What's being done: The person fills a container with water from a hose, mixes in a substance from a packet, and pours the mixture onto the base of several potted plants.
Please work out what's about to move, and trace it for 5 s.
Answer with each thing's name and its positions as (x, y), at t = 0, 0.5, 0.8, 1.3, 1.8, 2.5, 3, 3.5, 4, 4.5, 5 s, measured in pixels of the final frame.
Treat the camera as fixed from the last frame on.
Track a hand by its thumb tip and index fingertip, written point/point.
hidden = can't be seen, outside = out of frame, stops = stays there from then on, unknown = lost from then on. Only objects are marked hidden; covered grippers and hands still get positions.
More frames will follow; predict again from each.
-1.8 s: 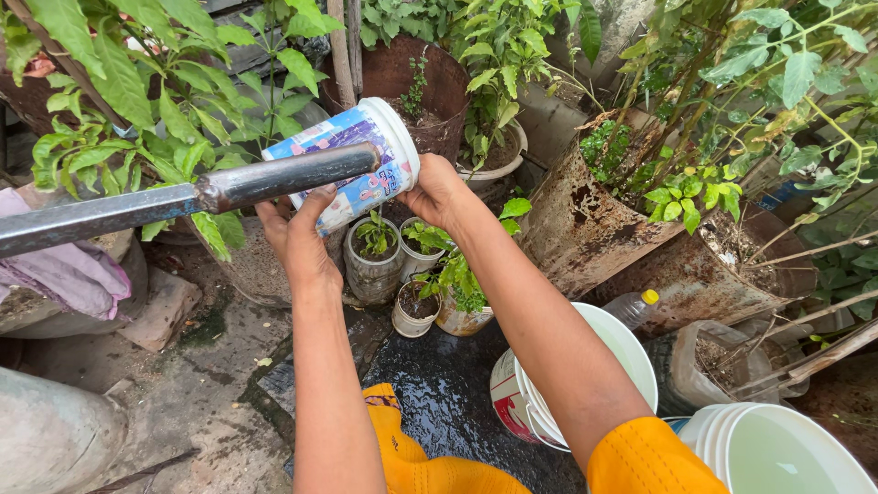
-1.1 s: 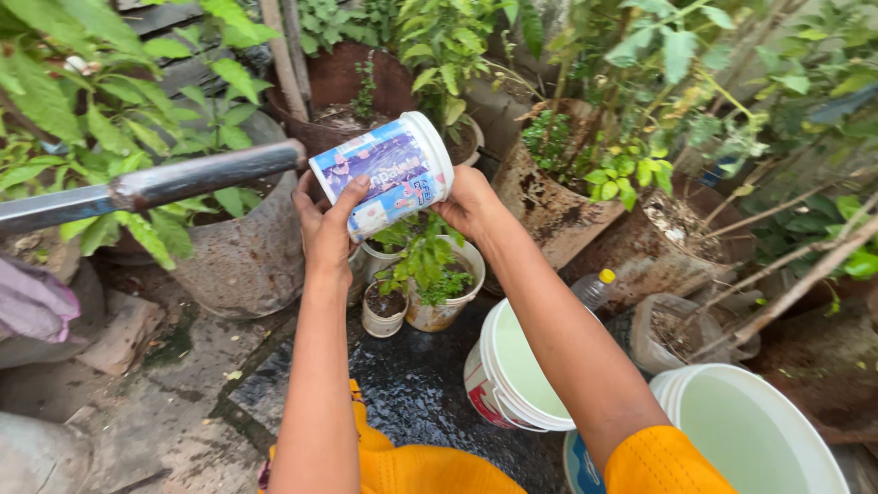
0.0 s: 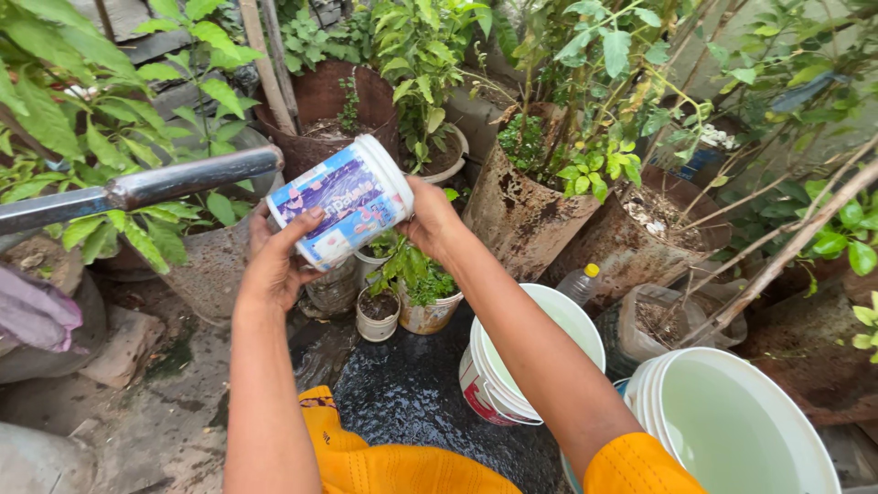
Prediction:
small white paint tub with blue and purple label: (340, 203) (509, 218) (651, 282) (691, 229) outside outside outside (796, 305) (781, 257) outside (784, 297)
left hand: (314, 215)/(279, 197) (476, 232)/(479, 228) (589, 319)/(586, 258) (603, 281)/(585, 213) (639, 339)/(632, 273) (681, 394)/(695, 326) (662, 389)/(677, 322) (681, 376)/(689, 305) (733, 349)/(693, 253) outside (807, 354)/(720, 262)
right hand: (401, 177)/(383, 180) (535, 182)/(545, 193) (673, 244)/(722, 246) (710, 178)/(743, 177) outside outside outside (817, 250)/(840, 242) (797, 210)/(829, 196) outside (802, 292)/(851, 254)

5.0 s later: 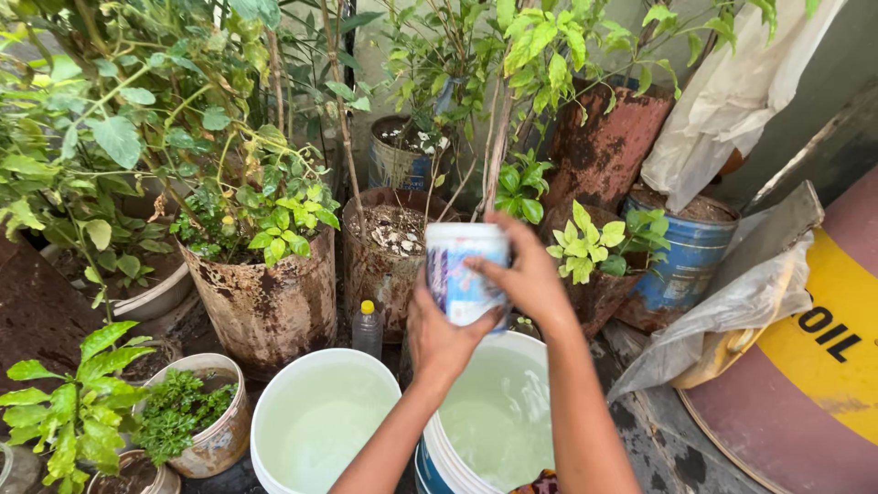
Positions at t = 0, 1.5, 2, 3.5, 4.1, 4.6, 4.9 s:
small white paint tub with blue and purple label: (468, 274) (599, 207) (417, 319) (350, 375) (377, 357) (504, 351) (567, 336)
left hand: (499, 313)/(417, 266) (559, 333)/(508, 205) (431, 329)/(375, 305) (382, 405)/(305, 392) (413, 405)/(326, 359) (528, 418)/(453, 332) (574, 416)/(514, 311)
right hand: (473, 266)/(492, 219) (596, 240)/(703, 165) (422, 287)/(415, 292) (338, 386)/(367, 320) (364, 379)/(412, 292) (501, 352)/(551, 293) (583, 322)/(613, 294)

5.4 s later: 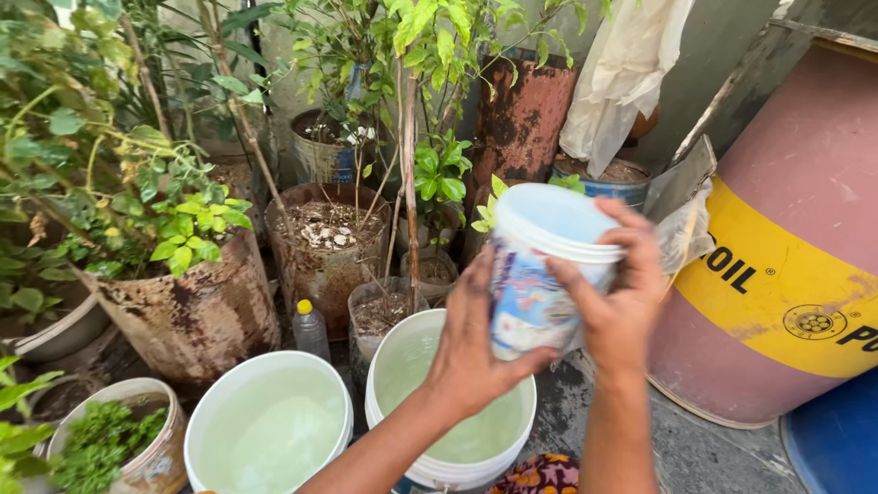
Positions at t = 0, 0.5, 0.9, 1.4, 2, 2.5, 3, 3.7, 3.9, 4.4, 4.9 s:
small white paint tub with blue and purple label: (549, 272) (484, 271) (512, 243) (516, 249) (498, 249) (471, 278) (506, 198) (469, 280) (467, 340) (462, 370) (573, 262)
left hand: (552, 355)/(479, 251) (493, 325)/(441, 248) (516, 295)/(469, 221) (509, 331)/(458, 234) (494, 324)/(448, 234) (453, 317)/(439, 273) (449, 289)/(427, 232) (462, 320)/(435, 264) (463, 373)/(436, 315) (460, 416)/(431, 345) (527, 374)/(491, 277)
right hand: (554, 264)/(596, 247) (492, 248)/(509, 234) (512, 212)/(543, 188) (524, 232)/(563, 213) (488, 241)/(557, 199) (458, 261)/(508, 232) (480, 204)/(560, 170) (461, 260)/(503, 238) (448, 323)/(482, 286) (439, 369)/(458, 316) (525, 289)/(652, 267)

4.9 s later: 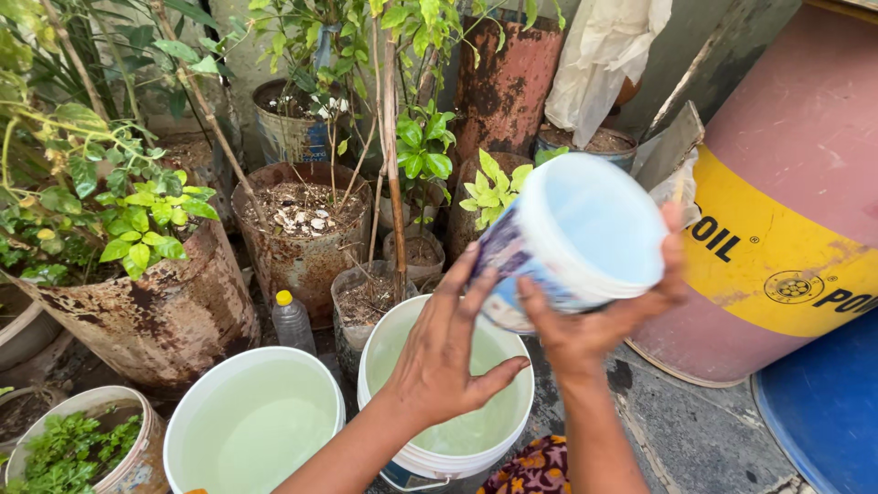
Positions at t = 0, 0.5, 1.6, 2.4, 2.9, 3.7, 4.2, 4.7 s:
small white paint tub with blue and purple label: (569, 244) (466, 276) (444, 319) (458, 306) (436, 251) (373, 260) (406, 300) (441, 383)
left hand: (521, 364)/(481, 265) (455, 352)/(425, 269) (444, 367)/(415, 320) (457, 376)/(424, 298) (444, 318)/(378, 227) (368, 253)/(329, 235) (402, 310)/(366, 289) (450, 397)/(413, 377)
right hand: (519, 276)/(655, 248) (453, 256)/(512, 221) (433, 291)/(460, 272) (444, 293)/(472, 244) (429, 247)/(488, 209) (411, 221)/(390, 235) (428, 257)/(436, 266) (431, 345)/(455, 339)

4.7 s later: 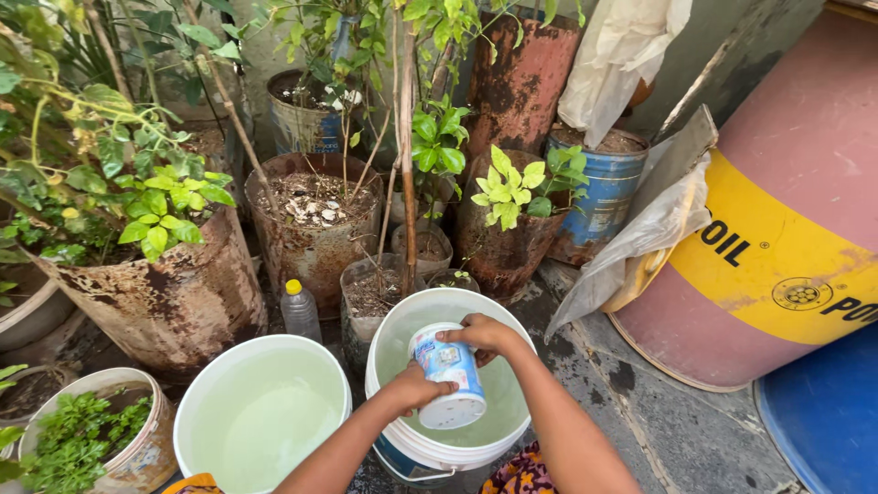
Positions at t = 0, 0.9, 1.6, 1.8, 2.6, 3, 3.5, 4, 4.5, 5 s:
small white paint tub with blue and purple label: (447, 375) (443, 251) (391, 259) (410, 235) (425, 244) (467, 162) (424, 301) (452, 366) (464, 309) (504, 352)
left hand: (457, 389)/(420, 368) (473, 311)/(375, 225) (415, 304)/(351, 246) (420, 309)/(357, 235) (434, 327)/(368, 251) (427, 302)/(346, 222) (436, 351)/(386, 291) (447, 387)/(424, 347) (480, 355)/(426, 294) (503, 419)/(478, 337)
right hand: (439, 336)/(463, 331) (450, 283)/(486, 242) (374, 242)/(417, 186) (389, 236)/(459, 174) (406, 235)/(470, 180) (434, 160)/(539, 118) (406, 291)/(446, 243) (424, 349)/(453, 306) (454, 303)/(498, 256) (538, 326)/(536, 278)

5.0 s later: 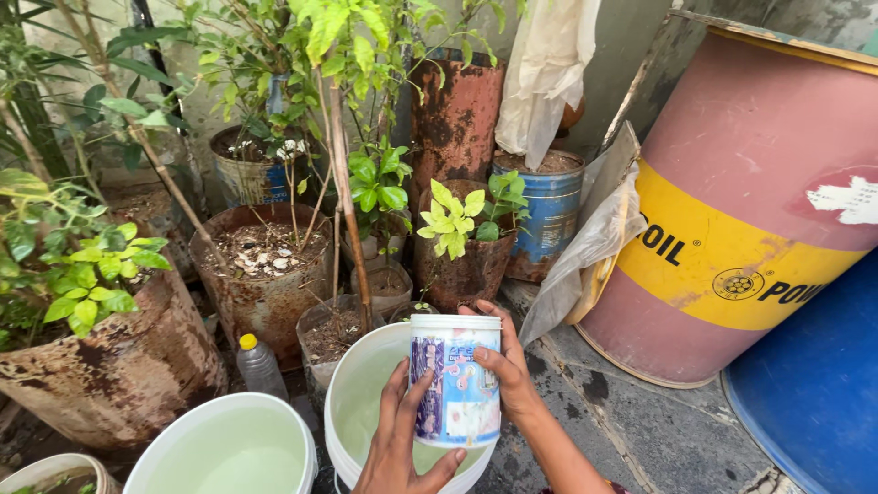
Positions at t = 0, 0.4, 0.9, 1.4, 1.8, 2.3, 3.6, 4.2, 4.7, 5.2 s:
small white paint tub with blue and purple label: (454, 380) (482, 268) (494, 184) (420, 398) (419, 399) (348, 377) (254, 381) (178, 378) (107, 283) (223, 274)
left hand: (459, 447)/(426, 368) (466, 285)/(450, 251) (476, 231)/(449, 189) (417, 404)/(378, 394) (421, 409)/(385, 391) (383, 402)/(289, 364) outside/(145, 347) (227, 436)/(111, 355) (160, 326)/(29, 274) (265, 381)/(97, 273)
right hand: (482, 349)/(480, 302) (510, 232)/(486, 235) (514, 164)/(527, 143) (419, 363)/(438, 353) (409, 378)/(426, 352) (347, 384)/(370, 343) (235, 390)/(289, 345) (156, 349)/(181, 321) (66, 221)/(85, 185) (207, 248)/(258, 233)

